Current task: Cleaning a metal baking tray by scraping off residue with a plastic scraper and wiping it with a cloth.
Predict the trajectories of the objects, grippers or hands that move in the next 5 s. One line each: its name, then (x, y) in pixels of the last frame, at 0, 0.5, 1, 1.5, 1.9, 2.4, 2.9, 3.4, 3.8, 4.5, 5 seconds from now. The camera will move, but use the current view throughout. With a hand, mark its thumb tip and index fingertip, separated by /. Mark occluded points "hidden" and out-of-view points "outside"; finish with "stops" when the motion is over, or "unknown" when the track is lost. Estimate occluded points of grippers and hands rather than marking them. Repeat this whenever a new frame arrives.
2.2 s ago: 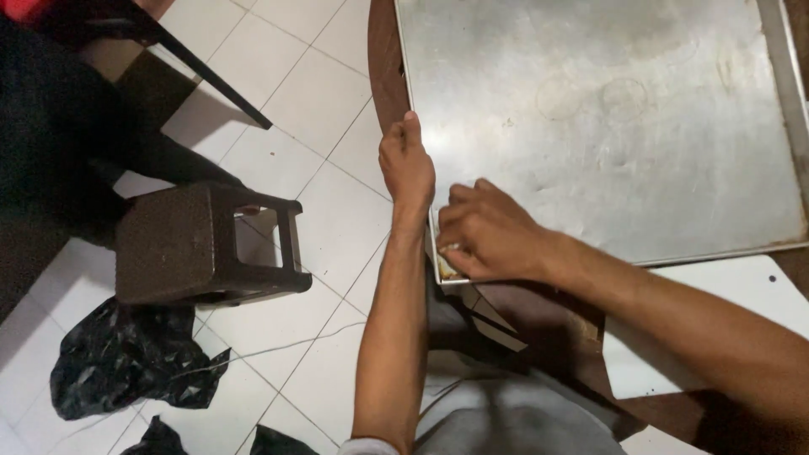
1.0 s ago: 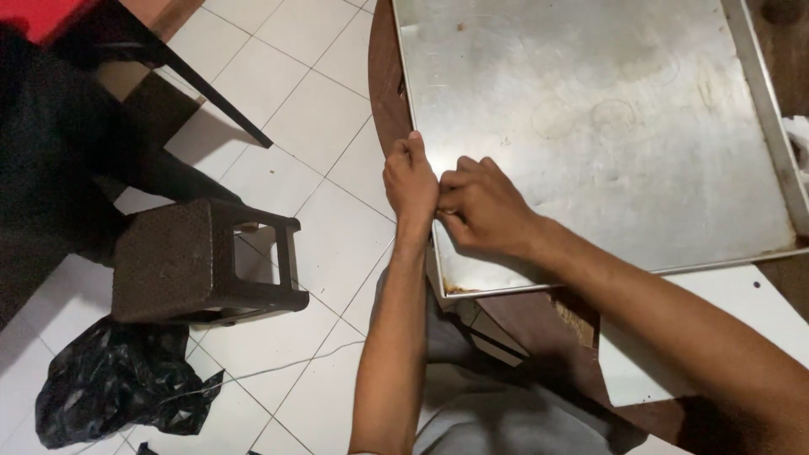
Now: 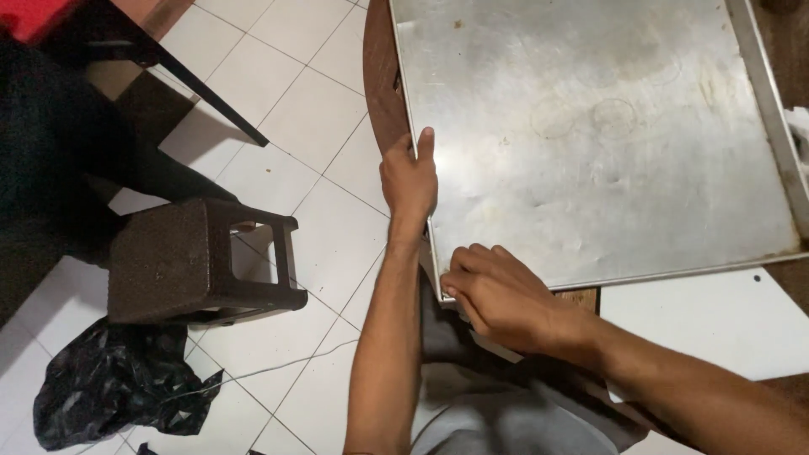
soiled tissue wad: (449, 291) (475, 289) (703, 250) (493, 281) (598, 260) (612, 176) (537, 197) (575, 123) (554, 118) (525, 98) (472, 253)
left hand: (427, 134)/(419, 142) (428, 143)/(424, 144) (431, 138)/(426, 156) (431, 137)/(413, 164) (435, 140)/(421, 167) (433, 141)/(431, 147) (430, 139)/(428, 143) (435, 138)/(415, 167) (435, 141)/(425, 165) (416, 128)/(416, 167) (414, 134)/(431, 155)
right hand: (449, 288)/(465, 306) (474, 291)/(486, 301) (716, 258)/(696, 249) (514, 293)/(498, 293) (610, 279)/(597, 275) (648, 167)/(640, 140) (536, 211)/(530, 202) (588, 136)/(569, 118) (581, 129)/(562, 115) (536, 99)/(525, 95) (487, 252)/(471, 259)

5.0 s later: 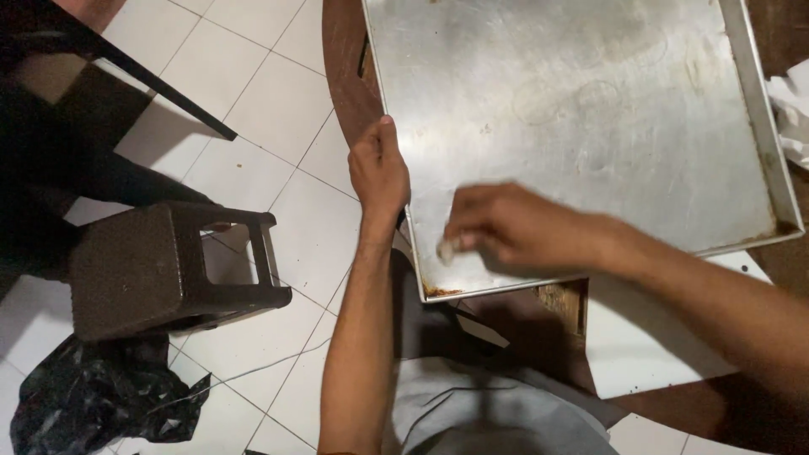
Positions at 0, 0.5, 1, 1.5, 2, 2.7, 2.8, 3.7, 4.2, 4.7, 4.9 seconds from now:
metal baking tray: (566, 109) (572, 107) (571, 109) (568, 111) (566, 109) (563, 112) (562, 111) (559, 99) (523, 95) stops
soiled tissue wad: (450, 248) (430, 255) (518, 249) (533, 141) (478, 260) (487, 282) (476, 287) (569, 209) (501, 264) (681, 259) (760, 210)
left hand: (380, 122)/(402, 143) (385, 122)/(400, 134) (391, 122)/(391, 162) (400, 131)/(403, 136) (397, 134)/(399, 136) (396, 132)/(399, 137) (394, 131)/(397, 138) (408, 211)/(388, 176) (364, 185)/(347, 150) (359, 187)/(355, 154) (370, 186)/(354, 162)
right hand: (465, 246)/(449, 254) (430, 255)/(417, 256) (546, 256)/(518, 260) (546, 150)/(535, 142) (497, 268)/(479, 260) (506, 273)/(492, 289) (489, 273)/(481, 292) (563, 205)/(543, 198) (530, 271)/(501, 273) (699, 270)/(672, 252) (793, 206)/(769, 187)

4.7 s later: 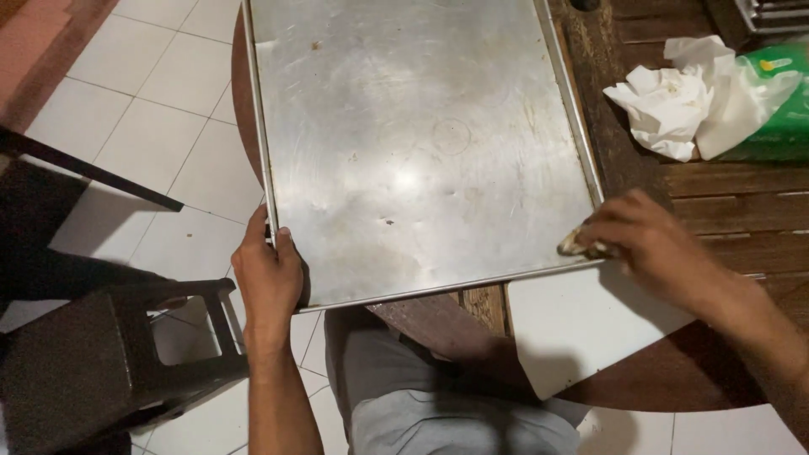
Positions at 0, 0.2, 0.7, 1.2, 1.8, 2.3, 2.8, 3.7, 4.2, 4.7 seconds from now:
metal baking tray: (411, 131) (410, 130) (408, 125) (402, 120) (345, 44) (361, 20) (412, 35) (414, 45) (436, 38) (436, 43)
soiled tissue wad: (582, 245) (630, 192) (596, 188) (578, 186) (554, 184) (445, 207) (437, 182) (375, 220) (445, 159) (392, 210)
left hand: (279, 233)/(272, 204) (288, 230)/(273, 211) (289, 277)/(295, 285) (320, 285)/(296, 271) (177, 132)/(133, 150) outside (263, 84)/(235, 60) (309, 91)/(287, 80) (337, 88)/(332, 91) (324, 85)/(319, 85)
right hand: (599, 252)/(573, 241) (652, 184)/(631, 171) (572, 199)/(596, 208) (579, 193)/(592, 216) (538, 198)/(548, 182) (479, 189)/(444, 190) (424, 195)/(423, 180) (391, 244)/(392, 239) (465, 169)/(467, 160) (407, 207)/(415, 227)

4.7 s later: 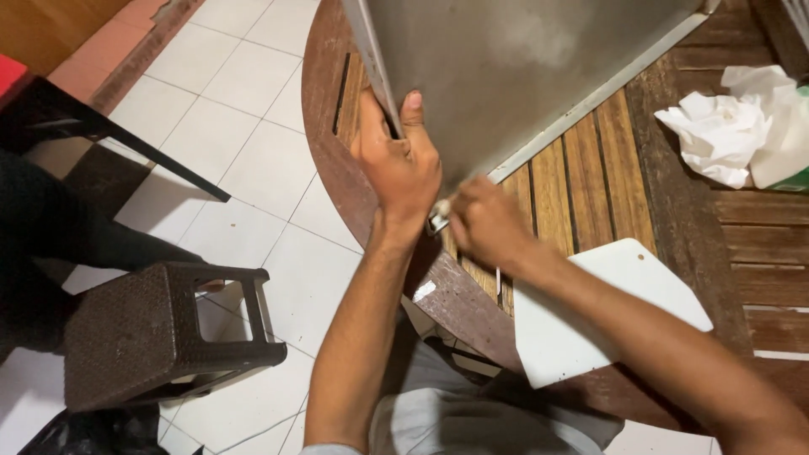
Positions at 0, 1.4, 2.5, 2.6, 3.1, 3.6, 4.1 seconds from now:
metal baking tray: (512, 63) (505, 67) (487, 81) (491, 83) (493, 75) (504, 81) (506, 46)
soiled tissue wad: (441, 214) (437, 216) outside outside hidden hidden hidden
crumpled white tissue: (715, 136) (715, 136) (715, 136) (715, 136) (715, 136) (715, 136) (689, 137)
left hand: (409, 94)/(403, 94) (410, 94)/(404, 109) (411, 91)/(372, 63) (416, 97)/(378, 69) (417, 94)/(393, 79) (420, 93)/(403, 104) (396, 76)/(389, 101)
right hand: (456, 211)/(462, 231) (448, 230)/(440, 238) outside outside outside (696, 295)/(687, 269) (730, 126)/(762, 120)

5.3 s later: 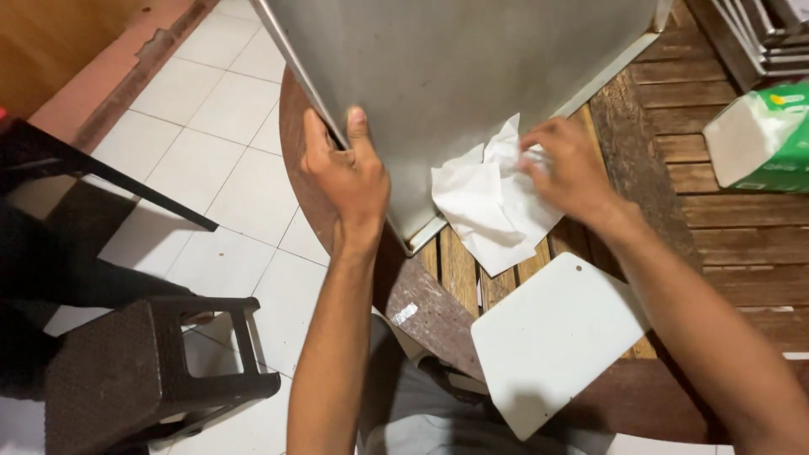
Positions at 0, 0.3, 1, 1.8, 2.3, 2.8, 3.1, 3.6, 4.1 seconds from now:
metal baking tray: (461, 70) (454, 73) (458, 78) (467, 86) (468, 86) (476, 91) (491, 84) (495, 76) (500, 77)
white plastic scraper: (559, 341) (559, 341) (559, 341) (559, 341) (559, 341) (559, 341) (570, 335) (566, 365) (517, 234)
white tissue sheet: (480, 209) (483, 212) (483, 212) (493, 152) (447, 192) (481, 197) (601, 191) stops
crumpled white tissue: (518, 177) (521, 173) (585, 171) (675, 169) stops
left hand: (354, 112)/(347, 130) (353, 114)/(349, 133) (354, 112)/(351, 136) (361, 112)/(355, 133) (346, 107)/(349, 128) (348, 107)/(353, 127) (360, 100)/(365, 116) (352, 82)/(357, 77) (356, 88)/(363, 93)
right hand: (520, 171)/(519, 158) (508, 193)/(518, 144) unknown

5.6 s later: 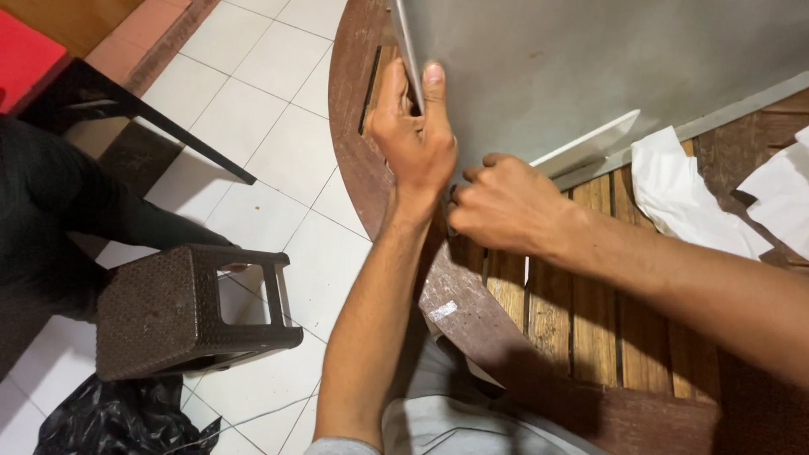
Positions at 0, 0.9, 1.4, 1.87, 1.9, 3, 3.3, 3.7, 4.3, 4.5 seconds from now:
white plastic scraper: (556, 162) (560, 166) (557, 162) (560, 163) (559, 162) (538, 151) (546, 149) stops
left hand: (431, 68)/(430, 100) (432, 68)/(433, 94) (432, 69)/(430, 98) (427, 61)/(426, 88) (426, 60)/(425, 87) (412, 52)/(410, 90) (419, 56)/(414, 93) stops
right hand: (475, 211)/(489, 218) (481, 205)/(489, 213) (479, 205)/(493, 208) (480, 198)/(485, 201) (478, 199)/(483, 199) (465, 225)/(465, 222) (466, 215)/(464, 209) (463, 211)/(470, 208) (467, 210)/(467, 205) (466, 215)/(469, 212)

